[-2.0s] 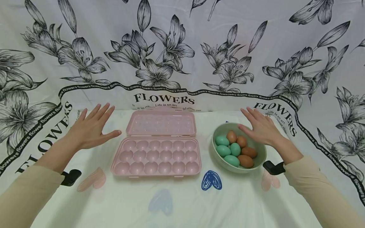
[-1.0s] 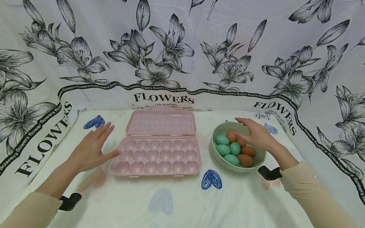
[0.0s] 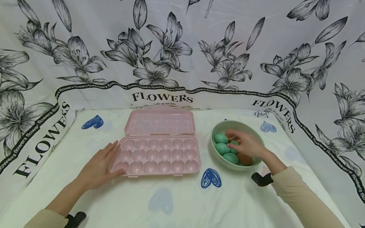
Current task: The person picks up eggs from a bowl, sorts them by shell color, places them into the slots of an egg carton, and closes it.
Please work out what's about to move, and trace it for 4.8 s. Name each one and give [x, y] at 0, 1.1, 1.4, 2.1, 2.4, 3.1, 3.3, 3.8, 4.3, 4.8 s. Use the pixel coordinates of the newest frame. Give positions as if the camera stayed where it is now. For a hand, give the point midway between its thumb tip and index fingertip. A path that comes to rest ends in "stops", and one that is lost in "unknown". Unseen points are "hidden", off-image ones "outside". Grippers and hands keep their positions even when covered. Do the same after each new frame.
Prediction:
green egg: [222, 149] [222, 149] [222, 149] [221, 149] [221, 149] [224, 145] [224, 143] [224, 137] [213, 132] [196, 129]
left hand: [117, 158] [116, 165] stops
right hand: [223, 141] [220, 147] [218, 147] [216, 149] [216, 149] [219, 145] [220, 142] [219, 137] [208, 132] [192, 128]

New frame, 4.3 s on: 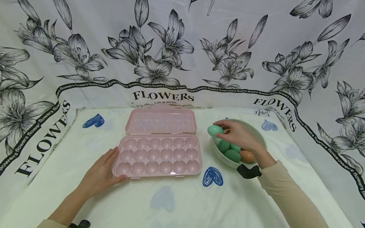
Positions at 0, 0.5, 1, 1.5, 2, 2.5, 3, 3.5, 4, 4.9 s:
green egg: [215, 131] [198, 127] [182, 130] [163, 131] [147, 135] [135, 138] [130, 140] [127, 143] stops
right hand: [210, 131] [194, 127] [177, 130] [159, 130] [141, 136] [129, 139] [125, 140] [126, 140] [128, 137] [144, 128]

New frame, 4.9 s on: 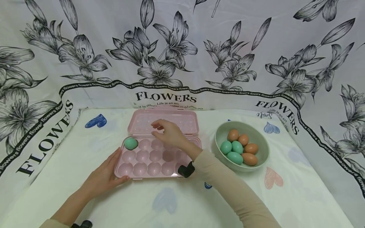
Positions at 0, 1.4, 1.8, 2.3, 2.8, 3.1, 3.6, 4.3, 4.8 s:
right hand: [147, 129] [208, 120] [220, 125] [222, 132] [221, 140] [220, 142] [222, 146] [222, 148] [222, 145]

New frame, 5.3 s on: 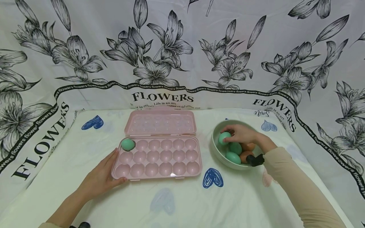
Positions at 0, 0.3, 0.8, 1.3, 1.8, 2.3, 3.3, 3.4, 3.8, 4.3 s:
green egg: [225, 138] [225, 134] [216, 128] [199, 126] [183, 130] [168, 133] [146, 138] [144, 138] [141, 141] [140, 143]
right hand: [218, 137] [219, 132] [210, 126] [193, 126] [177, 129] [162, 133] [139, 138] [137, 139] [134, 140] [134, 142]

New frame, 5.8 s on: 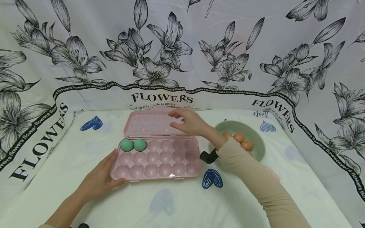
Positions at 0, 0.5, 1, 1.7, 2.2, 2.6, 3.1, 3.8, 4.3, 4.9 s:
green egg: [235, 148] [235, 148] [235, 148] [235, 148] [234, 148] [234, 148] [233, 148] [233, 145] [231, 138] [221, 128]
right hand: [165, 120] [195, 116] [215, 124] [229, 139] [229, 142] [230, 143] [227, 146] [226, 143] [225, 136] [214, 126]

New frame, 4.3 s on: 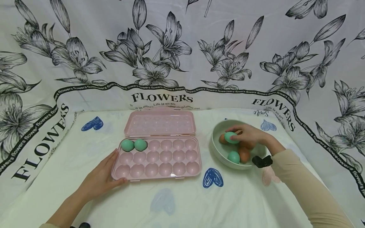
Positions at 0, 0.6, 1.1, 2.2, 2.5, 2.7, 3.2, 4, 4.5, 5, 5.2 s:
green egg: [231, 137] [221, 128] [202, 126] [157, 135] [152, 138] [152, 140] [151, 142] stops
right hand: [225, 136] [214, 125] [195, 124] [150, 134] [146, 138] [145, 139] [144, 141] [146, 139] [168, 125] [200, 117] [210, 123]

